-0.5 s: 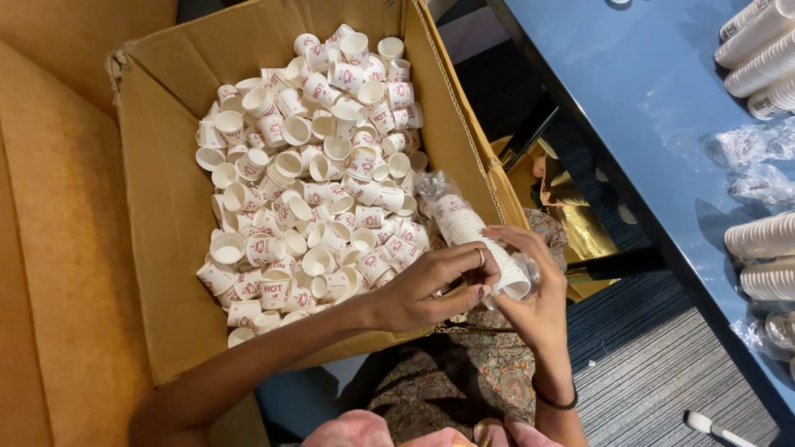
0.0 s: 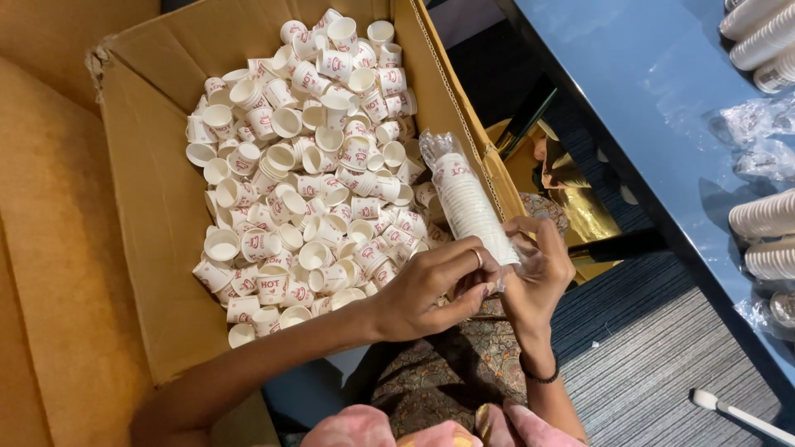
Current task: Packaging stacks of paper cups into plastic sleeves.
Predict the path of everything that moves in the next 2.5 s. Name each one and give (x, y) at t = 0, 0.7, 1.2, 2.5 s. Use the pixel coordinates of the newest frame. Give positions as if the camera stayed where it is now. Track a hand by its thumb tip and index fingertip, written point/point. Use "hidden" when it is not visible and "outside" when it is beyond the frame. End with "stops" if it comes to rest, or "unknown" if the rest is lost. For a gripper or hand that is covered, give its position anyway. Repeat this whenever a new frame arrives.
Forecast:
stack of paper cups in a clear plastic sleeve: (471, 207) (460, 196) (500, 184) (457, 227)
left hand: (481, 294)/(492, 281) (467, 284)/(488, 276) (474, 269)/(447, 245) (447, 361)/(432, 365)
right hand: (487, 245)/(506, 224) (478, 240)/(508, 218) (487, 227)/(520, 217) (488, 248)/(491, 243)

